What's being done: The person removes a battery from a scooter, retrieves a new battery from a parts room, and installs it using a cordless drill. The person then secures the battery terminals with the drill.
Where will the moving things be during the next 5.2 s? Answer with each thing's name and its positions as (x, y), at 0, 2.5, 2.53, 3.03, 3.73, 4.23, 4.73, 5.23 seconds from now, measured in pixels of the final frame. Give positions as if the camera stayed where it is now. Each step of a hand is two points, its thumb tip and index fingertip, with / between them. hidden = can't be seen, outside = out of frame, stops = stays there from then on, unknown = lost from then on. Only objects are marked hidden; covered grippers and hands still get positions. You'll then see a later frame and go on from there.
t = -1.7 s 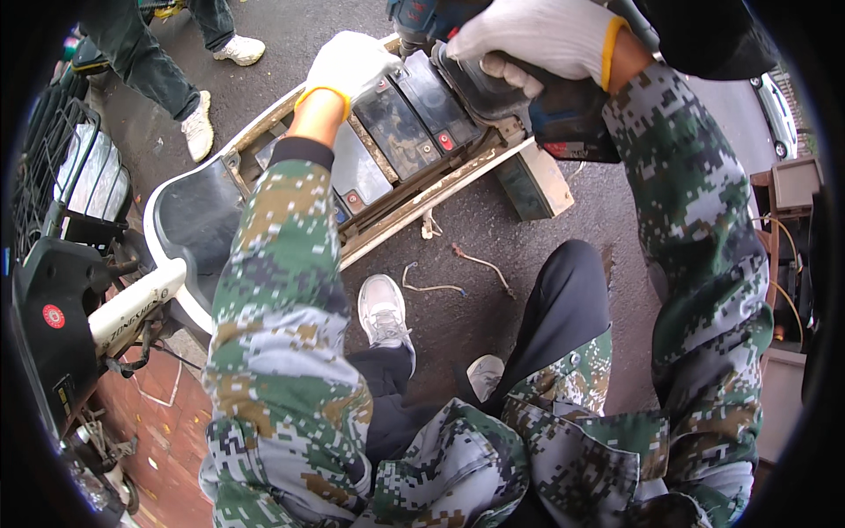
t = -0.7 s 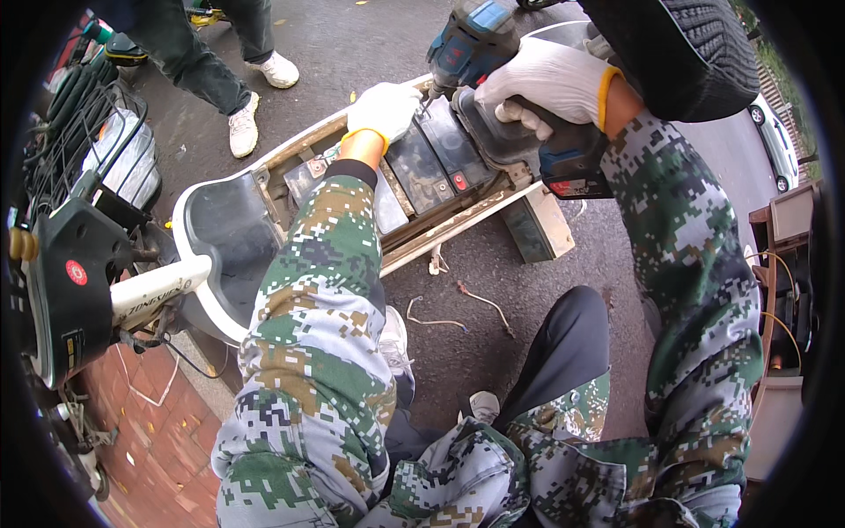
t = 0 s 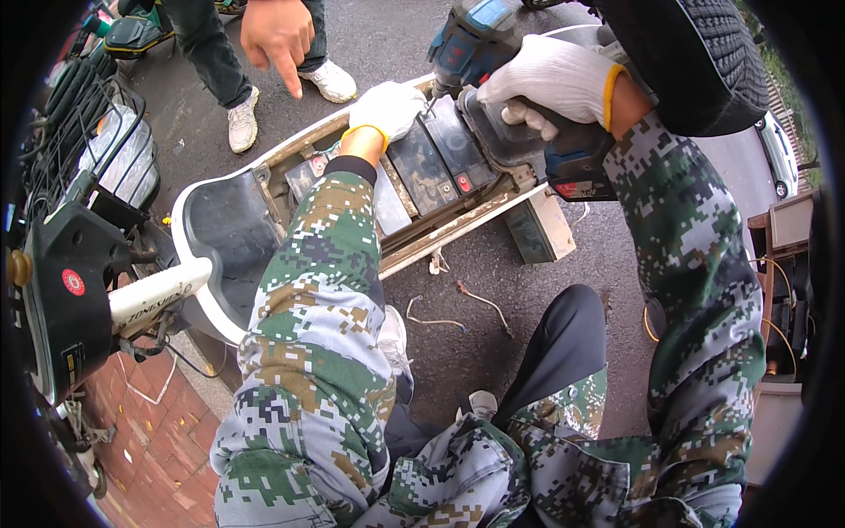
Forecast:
blue cordless drill: (515, 82) (561, 230) (563, 223) (474, 139) (478, 169) (495, 202) (506, 281) (503, 282)
left hand: (419, 103)/(419, 105) (355, 131)/(352, 136) (353, 133)/(352, 137) (350, 144)/(356, 141) (349, 124)/(341, 126) (341, 150)/(334, 150) (323, 143)/(317, 152) (306, 148)/(300, 149)
right hand: (496, 94)/(505, 117) (549, 230)/(542, 230) (548, 225)/(540, 225) (443, 115)/(442, 127) (479, 147)/(461, 151) (497, 189)/(481, 201) (513, 287)/(491, 284) (507, 288)/(487, 284)

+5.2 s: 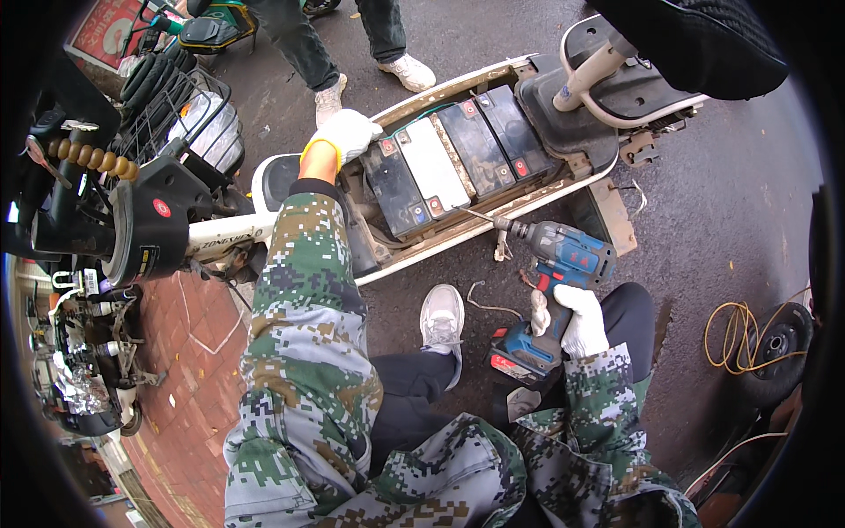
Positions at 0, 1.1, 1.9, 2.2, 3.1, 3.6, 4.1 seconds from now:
blue cordless drill: (557, 284) (584, 272) (554, 254) (546, 257) (543, 255) (558, 252) (561, 254)
left hand: (376, 134)/(371, 134) (480, 174)/(498, 175) (407, 134)/(430, 128) (393, 147)/(401, 147) (409, 122)/(427, 143) (379, 132)/(371, 131) (394, 139)/(380, 138)
right hand: (560, 290)/(542, 283) (586, 272)/(567, 238) (549, 260)/(525, 225) (540, 263)/(524, 261) (547, 251)/(516, 229) (557, 248)/(529, 221) (559, 255)/(536, 239)

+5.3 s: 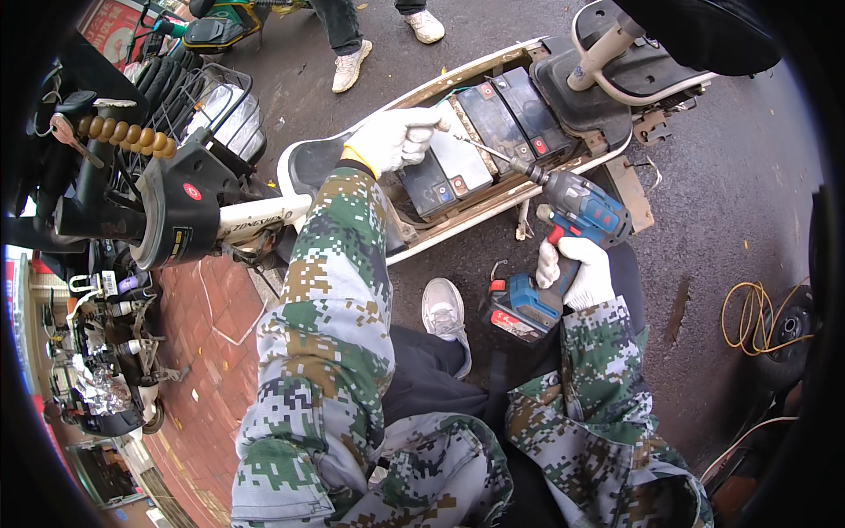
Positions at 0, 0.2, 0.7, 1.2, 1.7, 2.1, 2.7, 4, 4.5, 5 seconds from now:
blue cordless drill: (568, 238) (570, 237) (572, 234) (536, 181) (491, 113) (491, 118) (478, 106) (472, 86) stops
left hand: (436, 113)/(441, 127) (454, 117)/(456, 132) (470, 118)/(468, 133) (436, 122)/(436, 127) (417, 123)/(414, 121) (431, 126)/(426, 123) (430, 113)/(421, 108) (427, 106)/(417, 104) (427, 106)/(420, 104) (432, 106)/(426, 104)
right hand: (568, 241)/(546, 223) (568, 238)/(544, 213) (564, 236)/(554, 235) (517, 197)/(521, 187) (486, 139)/(499, 136) (499, 139)/(505, 128) (486, 133)/(505, 128) (489, 101)/(510, 99) (487, 103)/(509, 106) (494, 100)/(519, 97)

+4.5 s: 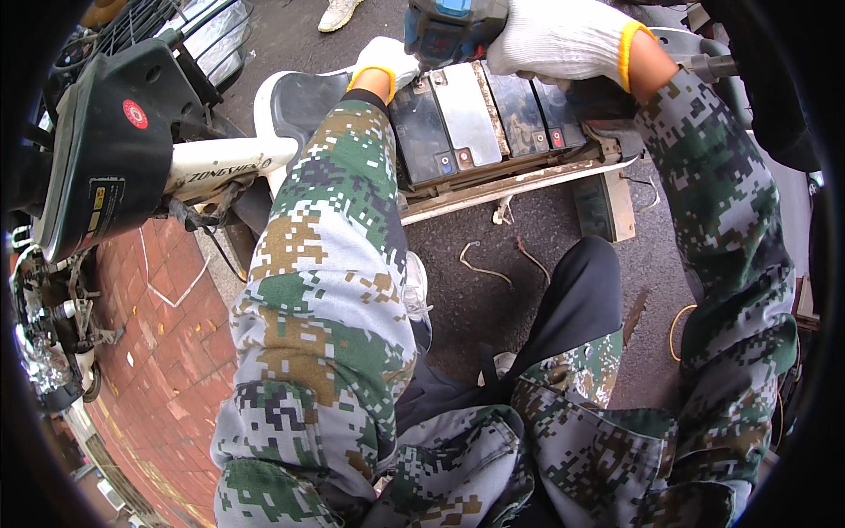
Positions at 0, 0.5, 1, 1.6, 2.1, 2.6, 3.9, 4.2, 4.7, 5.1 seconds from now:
blue cordless drill: (486, 36) (491, 33) (482, 32) (474, 33) (472, 34) (472, 35) (568, 27) (626, 139) (575, 233) (572, 229)
left hand: (415, 58)/(406, 55) (422, 58)/(414, 56) (419, 64)/(413, 60) (421, 59)/(414, 60) (421, 62)/(410, 61) (424, 62)/(408, 58) (419, 59)/(417, 57) (409, 57)/(407, 61) (380, 28)/(388, 27) (436, 76)/(447, 85)
right hand: (501, 55)/(523, 63) (510, 53)/(534, 57) (510, 59)/(529, 63) (489, 53)/(511, 55) (491, 61)/(516, 64) (500, 54)/(517, 58) (562, 61)/(576, 58) (607, 157)/(604, 146) (566, 240)/(549, 214) (564, 228)/(551, 204)

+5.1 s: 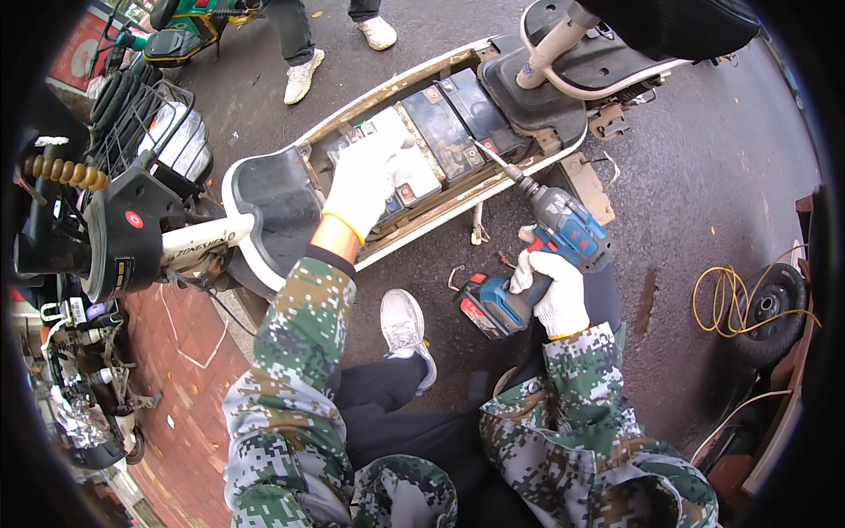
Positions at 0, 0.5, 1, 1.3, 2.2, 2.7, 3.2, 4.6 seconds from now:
blue cordless drill: (548, 253) (548, 257) (545, 258) (549, 257) (544, 260) (536, 257) (501, 250) (638, 260)
left hand: (393, 138)/(406, 144) (441, 116)/(438, 92) (425, 96)/(436, 84) (426, 88)/(426, 72) (431, 99)/(433, 82) (305, 49)/(345, 31) (335, 241)/(347, 210) (472, 279)/(475, 292)
right hand: (539, 255)/(525, 234) (538, 259)/(525, 239) (533, 261)/(520, 239) (538, 261)/(526, 241) (535, 261)/(520, 243) (527, 260)/(508, 239) (492, 254)/(473, 233) (661, 257)/(639, 216)

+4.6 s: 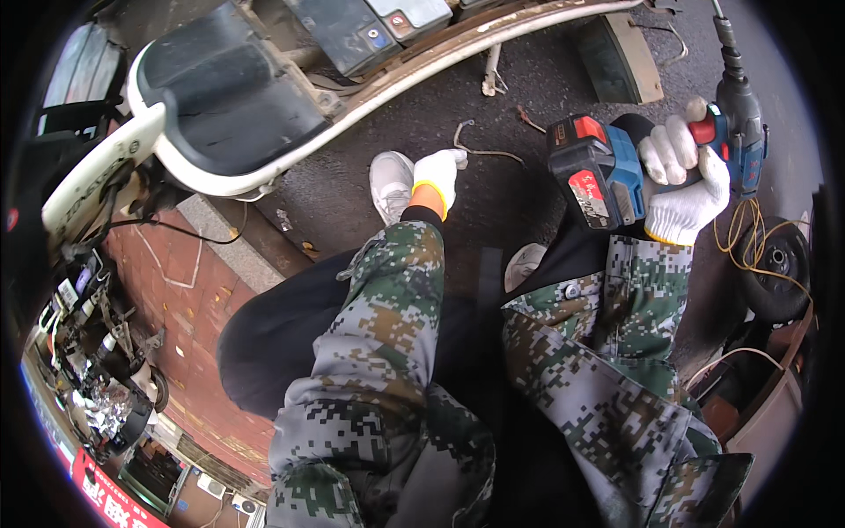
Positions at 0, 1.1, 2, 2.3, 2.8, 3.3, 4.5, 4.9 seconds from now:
blue cordless drill: (687, 152) (682, 158) (703, 175) (731, 178) (672, 149) (594, 108) (582, 104) (564, 105)
short jumper wire with red end: (531, 123) (531, 123) (531, 123) (520, 129) (639, 194) outside outside outside
left hand: (462, 138)/(467, 153) (448, 141)/(448, 153) (470, 111)/(454, 112) (498, 99)/(481, 105) (515, 124)/(503, 112) (137, 46)/(149, 42) (281, 36)/(305, 22) (234, 7)/(266, 8)
right hand: (714, 160)/(690, 100) (708, 158)/(688, 111) (743, 182)/(728, 132) (765, 199)/(755, 142) (694, 151)/(682, 114) (607, 126)/(563, 83) (589, 103)/(545, 68) (560, 112)/(541, 108)

